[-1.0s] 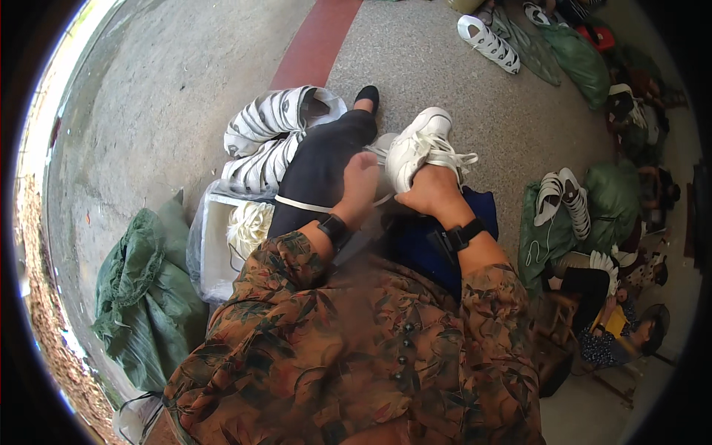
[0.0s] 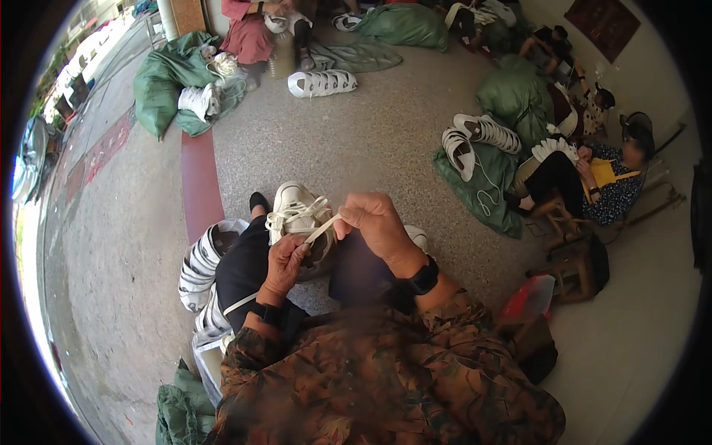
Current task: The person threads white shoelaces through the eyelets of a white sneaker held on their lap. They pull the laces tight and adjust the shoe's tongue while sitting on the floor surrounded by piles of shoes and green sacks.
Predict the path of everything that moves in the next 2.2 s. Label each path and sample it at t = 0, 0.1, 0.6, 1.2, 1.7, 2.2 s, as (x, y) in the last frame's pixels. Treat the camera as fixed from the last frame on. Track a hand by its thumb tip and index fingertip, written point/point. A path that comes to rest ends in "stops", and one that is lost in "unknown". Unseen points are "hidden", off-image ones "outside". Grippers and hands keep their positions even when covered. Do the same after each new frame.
white shoelace: (313, 230) (319, 231) (302, 219) stops
left hand: (308, 244)/(309, 246) (307, 243)/(308, 248) (303, 235)/(303, 238) (297, 235)/(297, 234) (293, 240)/(292, 238) (300, 236)/(300, 235)
right hand: (340, 212)/(348, 228) (360, 213)/(367, 228) (427, 286)/(432, 288) (399, 289)/(402, 278) (394, 290)/(397, 285) (451, 243)/(445, 241)

